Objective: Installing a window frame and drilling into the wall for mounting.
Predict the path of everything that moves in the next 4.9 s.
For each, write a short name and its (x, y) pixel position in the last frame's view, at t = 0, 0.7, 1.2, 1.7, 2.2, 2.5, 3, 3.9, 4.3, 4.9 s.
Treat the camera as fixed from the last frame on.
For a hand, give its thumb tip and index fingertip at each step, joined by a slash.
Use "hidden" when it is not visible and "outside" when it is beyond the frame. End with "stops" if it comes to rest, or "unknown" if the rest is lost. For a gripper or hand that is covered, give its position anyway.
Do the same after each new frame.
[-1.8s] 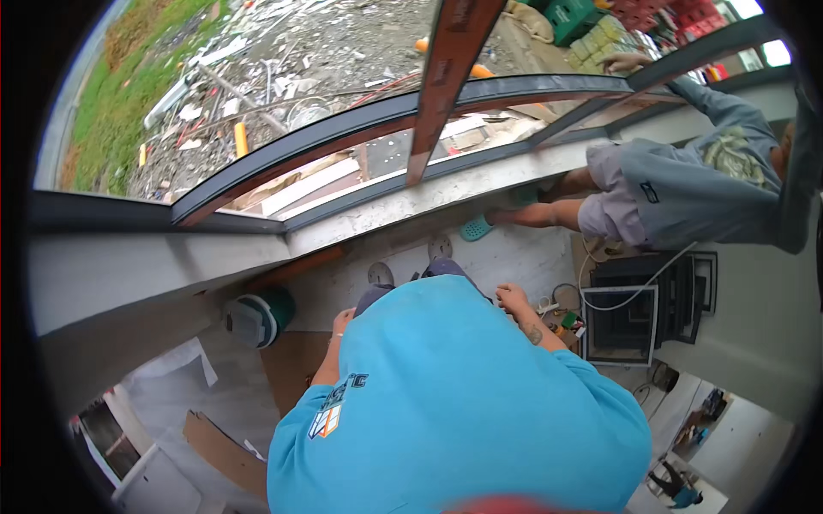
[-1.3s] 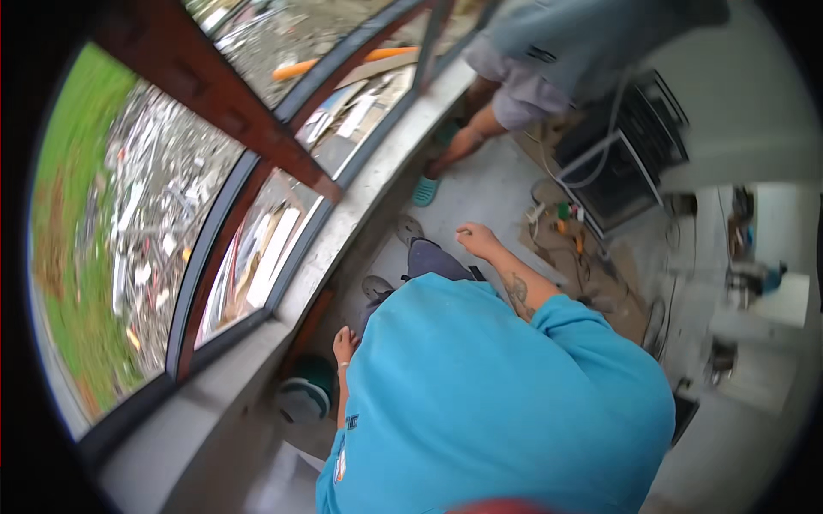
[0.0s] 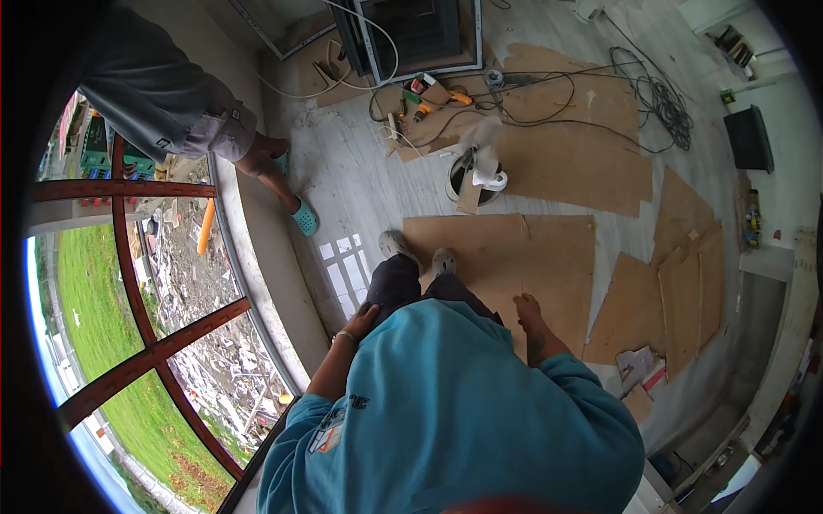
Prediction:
orange corded electric drill: (430, 105) (430, 105) (430, 105) (430, 105) (430, 105) (430, 105) (439, 104) (467, 67) (468, 101) (391, 266)
left hand: (377, 306)/(371, 301) (409, 313)/(390, 301) (392, 307)/(381, 302) (383, 305)/(374, 302) (362, 321)/(350, 315) (384, 334)/(364, 313) (373, 379)/(357, 363) (390, 389)/(374, 375) (397, 387)/(381, 373) (305, 335)/(363, 305)
right hand: (516, 297)/(520, 295) (467, 305)/(484, 293) (442, 312)/(444, 293) (443, 300)/(447, 284) (417, 269)/(420, 256) (453, 132)/(451, 139) (516, 68)/(512, 75) (417, 97)/(470, 85) (428, 118)/(484, 116) (344, 299)/(394, 262)

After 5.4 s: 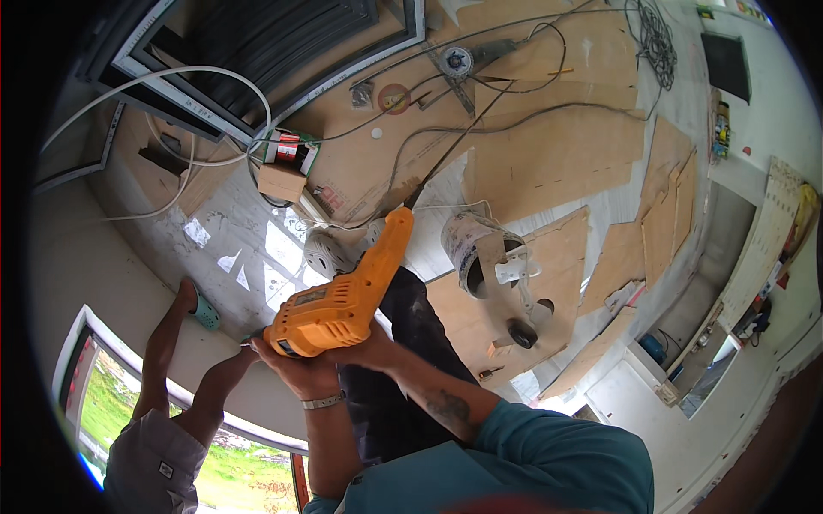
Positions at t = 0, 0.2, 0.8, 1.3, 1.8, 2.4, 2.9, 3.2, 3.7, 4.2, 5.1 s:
orange corded electric drill: (332, 315) (339, 348) (327, 489) (298, 463) (339, 479) (323, 444) (315, 361) (344, 297) (400, 219) (398, 203) hidden
left hand: (258, 337)/(281, 310) (256, 363)/(276, 335) (259, 451)/(275, 436) (284, 477)/(281, 463) (276, 481)/(289, 465) (266, 422)/(285, 408) (276, 337)/(301, 320) (335, 315)/(323, 303) (386, 350)/(372, 339) (383, 349)/(367, 338) (196, 232)/(196, 246)
right hand: (327, 354)/(325, 308) (451, 200)/(421, 190) (358, 291)/(355, 302) (322, 510)/(324, 498) unknown

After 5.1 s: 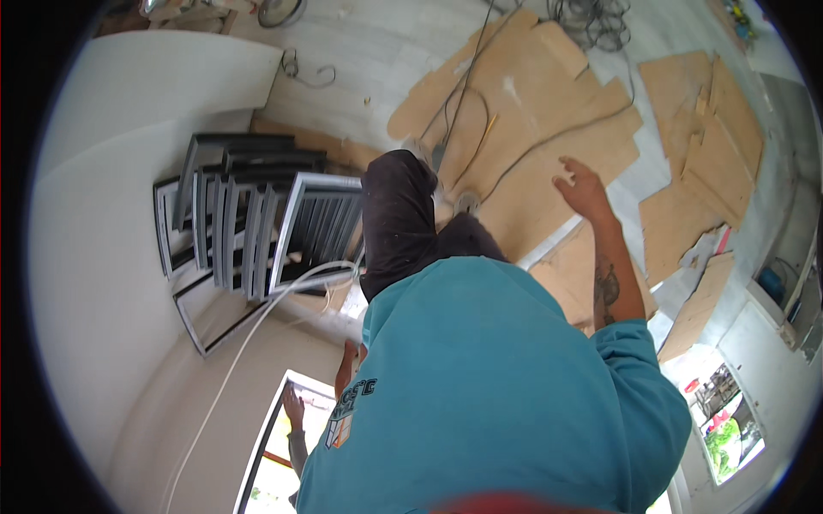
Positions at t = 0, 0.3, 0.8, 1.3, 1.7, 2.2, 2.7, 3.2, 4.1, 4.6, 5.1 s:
left hand: (303, 387)/(304, 385) (302, 157)/(299, 160) outside outside unknown
right hand: (556, 180)/(562, 160) (581, 125)/(592, 120) (563, 73)/(564, 74) unknown

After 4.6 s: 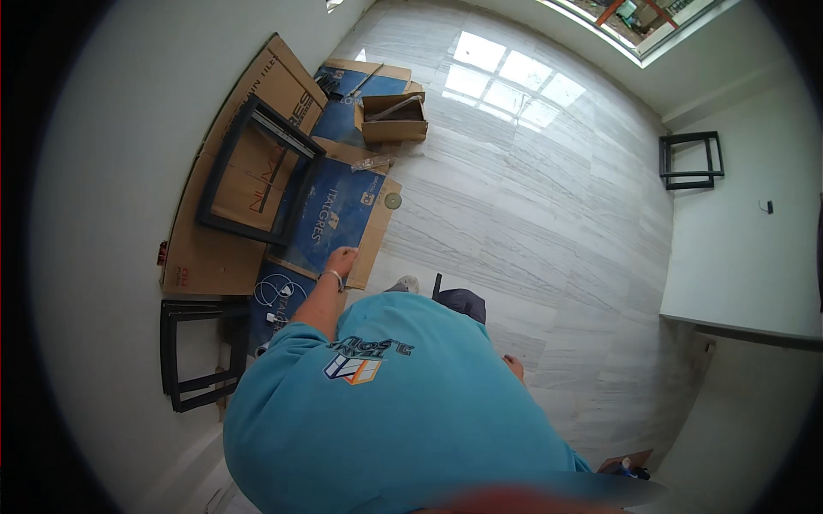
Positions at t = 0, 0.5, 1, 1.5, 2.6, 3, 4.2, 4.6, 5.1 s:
left hand: (356, 249)/(353, 254) (419, 161)/(415, 174) (419, 53)/(417, 62) (426, 27)/(426, 32) (390, 32)/(390, 34) (420, 15)/(416, 17) (552, 113)/(551, 117) (531, 121)/(530, 127) (509, 281)/(505, 282)
right hand: (515, 341)/(518, 338) (584, 176)/(584, 183) (539, 46)/(540, 47) (483, 10)/(483, 12) (467, 12)/(465, 14) outside (452, 1)/(454, 0) (378, 113)/(373, 117) (374, 153)/(372, 150)

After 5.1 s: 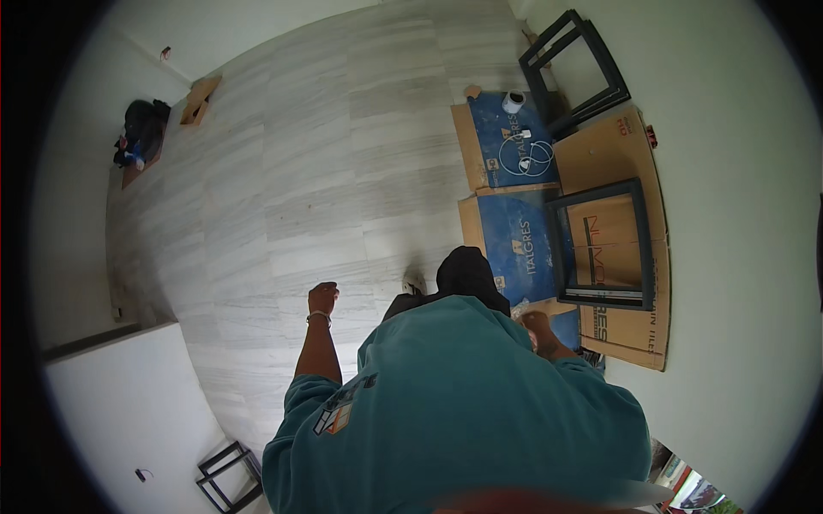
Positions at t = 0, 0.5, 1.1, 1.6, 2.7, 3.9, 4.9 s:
left hand: (332, 288)/(335, 284) (357, 170)/(353, 172) (360, 18)/(361, 20) outside outside outside outside
right hand: (520, 323)/(523, 324) (511, 138)/(510, 143) (491, 45)/(490, 49) outside outside outside outside

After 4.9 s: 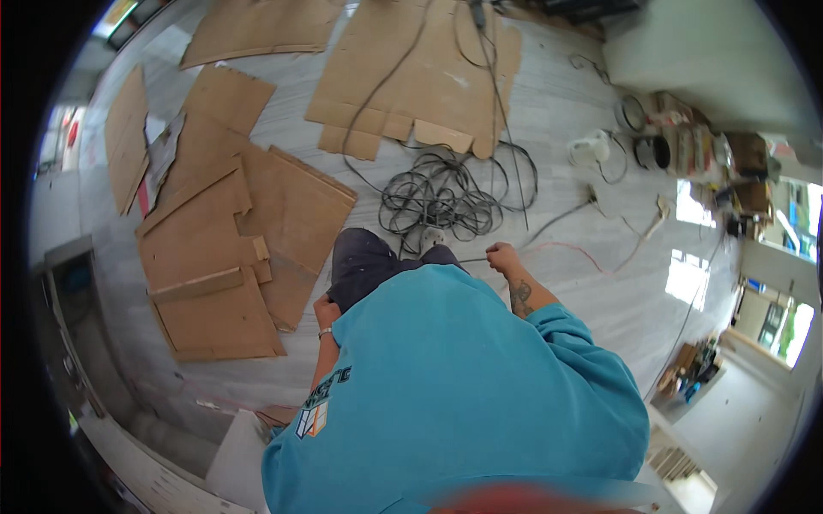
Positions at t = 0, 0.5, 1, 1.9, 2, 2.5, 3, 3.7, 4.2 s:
left hand: (332, 304)/(334, 297) (270, 228)/(273, 225) unknown
right hand: (488, 256)/(486, 253) (417, 132)/(418, 130) (383, 91)/(383, 92) outside outside outside outside outside outside

